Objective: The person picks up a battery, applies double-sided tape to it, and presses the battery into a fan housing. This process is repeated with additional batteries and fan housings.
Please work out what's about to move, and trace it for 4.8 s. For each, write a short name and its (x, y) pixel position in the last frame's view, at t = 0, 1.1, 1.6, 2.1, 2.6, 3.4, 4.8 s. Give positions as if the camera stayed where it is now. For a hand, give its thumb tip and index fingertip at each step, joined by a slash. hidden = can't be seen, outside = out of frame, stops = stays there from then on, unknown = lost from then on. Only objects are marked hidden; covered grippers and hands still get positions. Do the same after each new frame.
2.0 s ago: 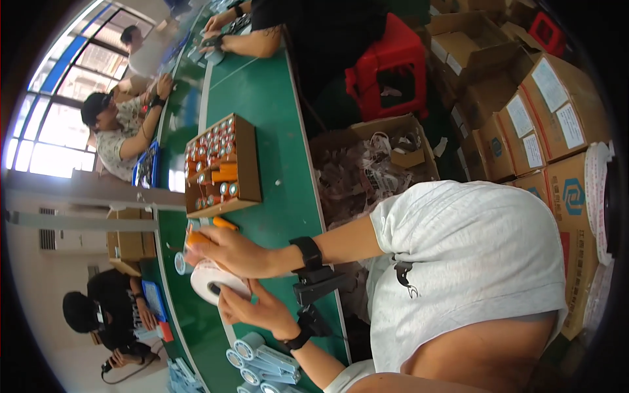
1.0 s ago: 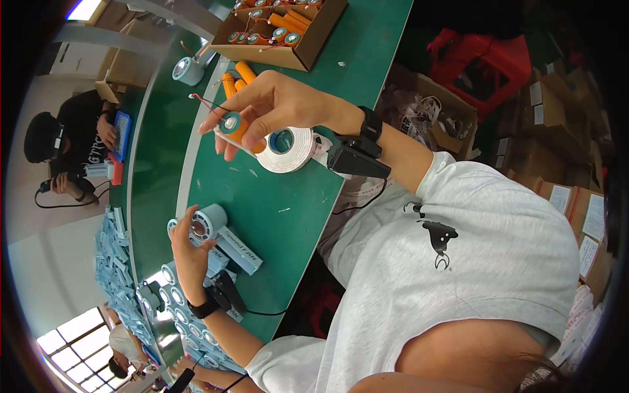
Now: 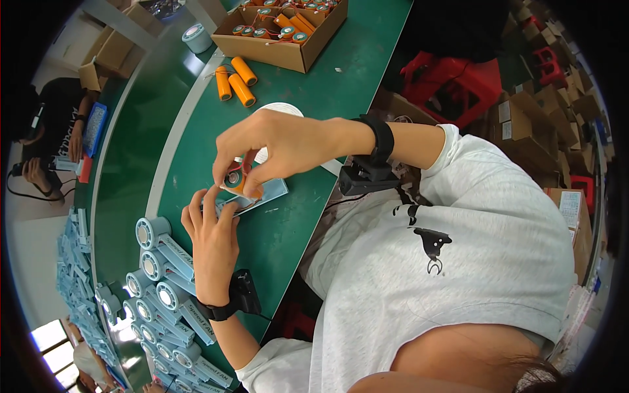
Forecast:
orange battery: (241, 181) (229, 201) hidden hidden hidden hidden (280, 183)
light blue fan housing: (246, 200) (220, 207) (227, 210) (236, 201) (236, 208) (237, 204) (245, 204)
left hand: (234, 220)/(235, 205) (210, 205)/(207, 203) (207, 203)/(206, 199) (208, 201)/(206, 195) (204, 199)/(201, 194) (210, 195)/(205, 188) (204, 195)/(209, 181)
right hand: (249, 192)/(225, 185) (256, 208)/(248, 201) (259, 198)/(250, 191) (276, 191)/(270, 181) (253, 196)/(243, 186) (259, 204)/(255, 193) (257, 188)/(248, 184)

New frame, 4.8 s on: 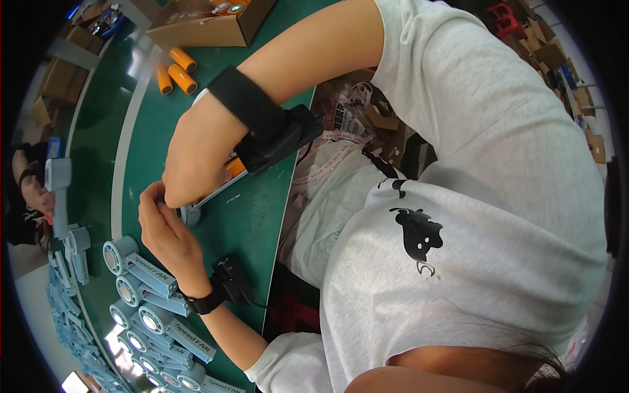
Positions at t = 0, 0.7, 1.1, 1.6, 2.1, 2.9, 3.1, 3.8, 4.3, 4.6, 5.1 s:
white double-sided tape roll: (201, 96) (201, 96) (201, 96) (201, 96) (201, 96) (244, 128) (236, 147) (78, 233) (122, 178) (132, 175) (135, 163)
orange battery: (234, 168) (221, 185) (88, 113) (115, 36) (115, 36) hidden hidden hidden hidden hidden hidden
orange battery: (183, 80) (183, 80) (183, 80) (183, 80) (183, 80) hidden hidden (250, 140) (174, 119) (170, 130) (161, 142)
light blue fan housing: (201, 201) (203, 197) (77, 144) (114, 41) (114, 41) (114, 41) hidden hidden hidden hidden hidden
light blue fan housing: hidden (60, 201) (60, 201) (83, 205) (155, 229) (172, 263) stops
light blue fan housing: hidden hidden hidden (69, 201) (119, 238) (156, 296) stops
light blue fan housing: hidden (95, 154) (95, 154) (95, 154) (102, 155) (115, 161) stops
light blue fan housing: hidden (82, 145) (82, 145) (82, 145) (88, 168) (108, 215) stops
left hand: (157, 202)/(160, 186) (159, 218)/(159, 197) (59, 177)/(45, 159) (90, 222)/(72, 209) (178, 248)/(133, 257) (251, 156)/(222, 128) (251, 185)/(226, 155) (107, 225)/(75, 244) (161, 200)/(122, 196) (173, 200)/(134, 192) (176, 186)/(140, 176)
right hand: (212, 182)/(204, 180) (232, 185)/(212, 180) (107, 138)/(110, 125) (67, 130)/(65, 115) (112, 175)/(94, 195) (164, 106)/(162, 100) (184, 101)/(177, 98) (245, 155)/(245, 142) (152, 116)/(146, 111) (158, 117)/(144, 115) (148, 143)/(140, 131)

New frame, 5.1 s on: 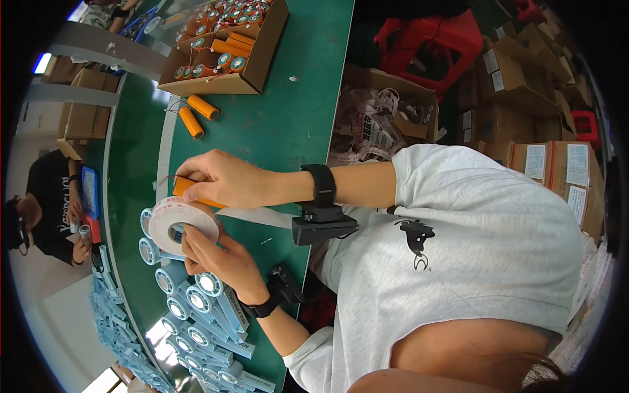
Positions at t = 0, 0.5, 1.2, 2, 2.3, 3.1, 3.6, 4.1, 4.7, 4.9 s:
white double-sided tape roll: (183, 226) (181, 198) (192, 180) (237, 185) stops
orange battery: (199, 192) (197, 154) (198, 135) (232, 185) (241, 243) (233, 279) hidden hidden (139, 167) (127, 160)
orange battery: (203, 107) (203, 107) (203, 107) (203, 107) (203, 107) (203, 107) (203, 107) (203, 107) (242, 113) (256, 115)
light blue fan housing: (220, 297) (220, 297) (220, 297) (225, 297) (234, 255) (240, 260) (231, 274) (227, 284) (127, 192) (122, 176)
left hand: (218, 225)/(186, 223) (214, 203)/(186, 194) (222, 183)/(194, 174) (222, 288)/(207, 264) (230, 269)/(207, 252) (246, 251)/(238, 251) (234, 249)/(228, 249) (227, 251)/(214, 244) (130, 219)/(102, 195) (125, 202)/(114, 194)
right hand: (188, 200)/(178, 186) (170, 157)/(163, 141) (173, 134)/(173, 118) (223, 178)/(187, 164) (241, 229)/(204, 224) (260, 239)/(246, 240) (260, 237)/(251, 236) (247, 246)/(242, 239) (153, 155)/(155, 142) (189, 125)/(192, 119)

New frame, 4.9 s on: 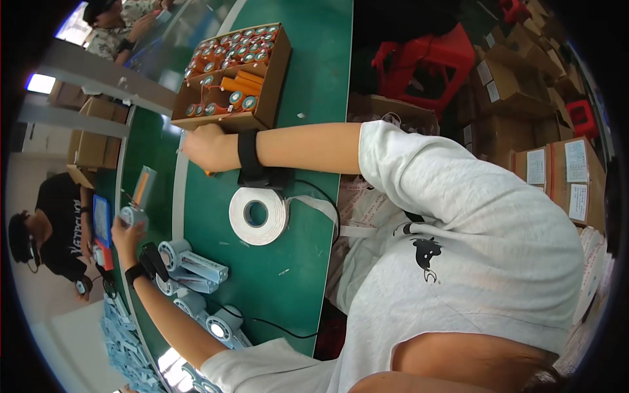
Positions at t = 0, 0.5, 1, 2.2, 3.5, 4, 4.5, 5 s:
white double-sided tape roll: (258, 213) (262, 204) (201, 245) (256, 231) stops
orange battery: (143, 187) (172, 161) (172, 161) hidden hidden hidden hidden hidden
orange battery: (269, 150) (308, 154) (331, 227) (210, 96) (252, 304) (240, 291) (229, 280) (148, 193)
orange battery: (208, 172) (208, 172) (208, 172) (208, 172) (208, 172) (208, 172) (208, 172) (250, 185)
light blue fan housing: (138, 201) (169, 180) stops
light blue fan housing: (228, 329) (228, 329) (228, 329) (228, 329) (247, 288) (231, 309) (213, 295) (149, 209)
left hand: (139, 227)/(128, 218) (283, 228)/(261, 206) (224, 248)/(191, 243) (279, 255)/(253, 228) (246, 281)/(239, 281) (236, 284)/(227, 279) (204, 292)/(176, 276) (141, 220)/(126, 204)
right hand: (204, 155)/(206, 149) (274, 153)/(283, 175) (323, 249)/(321, 229) (201, 85)/(189, 79) (268, 281)/(256, 277) (255, 280)/(247, 278) (246, 256)/(213, 256) (198, 163)/(200, 149)

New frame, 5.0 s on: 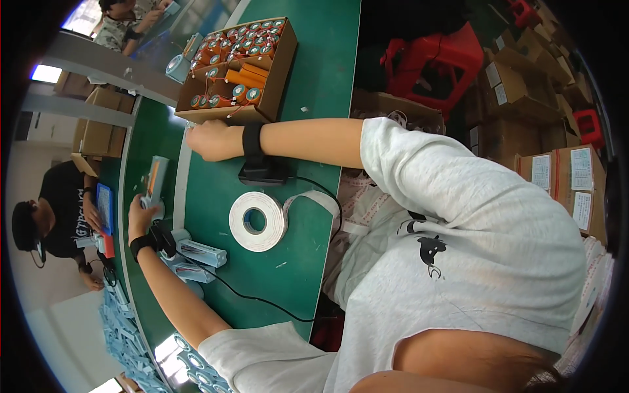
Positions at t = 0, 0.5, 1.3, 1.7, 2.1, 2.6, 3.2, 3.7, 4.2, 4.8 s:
white double-sided tape roll: (257, 221) (259, 210) (184, 278) (173, 294) (198, 261) (201, 256) (252, 213) stops
orange battery: (153, 178) (179, 131) (179, 131) (179, 131) (179, 131) hidden hidden hidden hidden hidden
orange battery: (252, 160) (293, 187) (265, 221) (299, 243) (192, 235) (190, 209) (210, 154) (242, 246) (249, 278) (259, 284)
light blue fan housing: (153, 194) (173, 149) stops
light blue fan housing: (194, 251) (194, 251) (194, 251) (194, 251) (194, 251) (194, 251) (193, 239) (252, 275) (257, 281) (247, 287)
left hand: (145, 205)/(131, 188) (283, 229)/(260, 213) (203, 261)/(174, 280) (199, 266)/(170, 279) (230, 247)/(200, 254) (236, 245)/(208, 250) (161, 239)/(153, 215) (245, 294)/(225, 277) (255, 283)/(250, 276) (246, 281)/(239, 275)
right hand: (204, 150)/(206, 137) (294, 210)/(295, 192) (260, 259)/(266, 251) (305, 263)/(299, 250) (189, 251)/(197, 238) (167, 191)/(164, 198) (206, 165)/(182, 154) (245, 254)/(219, 248) (266, 281)/(250, 278) (274, 283)/(264, 277)

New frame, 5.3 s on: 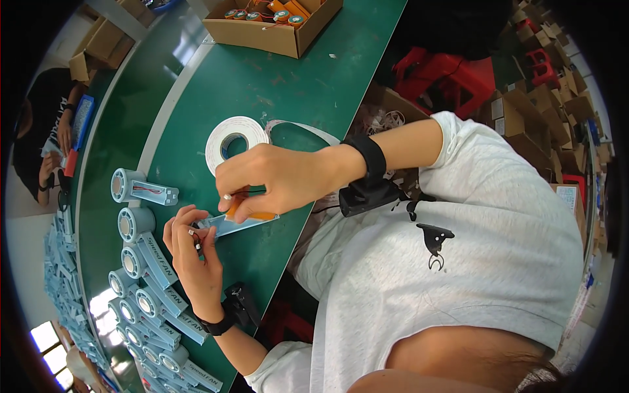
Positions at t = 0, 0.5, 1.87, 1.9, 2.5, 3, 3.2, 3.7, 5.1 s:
orange battery: (251, 211) hidden (249, 186) (255, 178) (203, 2) (151, 62) outside stops
light blue fan housing: (221, 226) (216, 231) (211, 208) (214, 202) (149, 15) (140, 77) outside stops
left hand: (208, 231)/(201, 222) (205, 231)/(198, 220) (192, 240)/(155, 211) (190, 238)/(154, 209) (99, 143)/(75, 106) (124, 133)/(108, 109) (145, 156)/(134, 122) (201, 188)/(198, 170) (229, 197)/(224, 179)
right hand: (244, 225)/(240, 214) (237, 225)/(228, 220) (243, 217)/(219, 210) (240, 217)/(215, 209) (183, 97)/(163, 68) (316, 20)/outside unknown

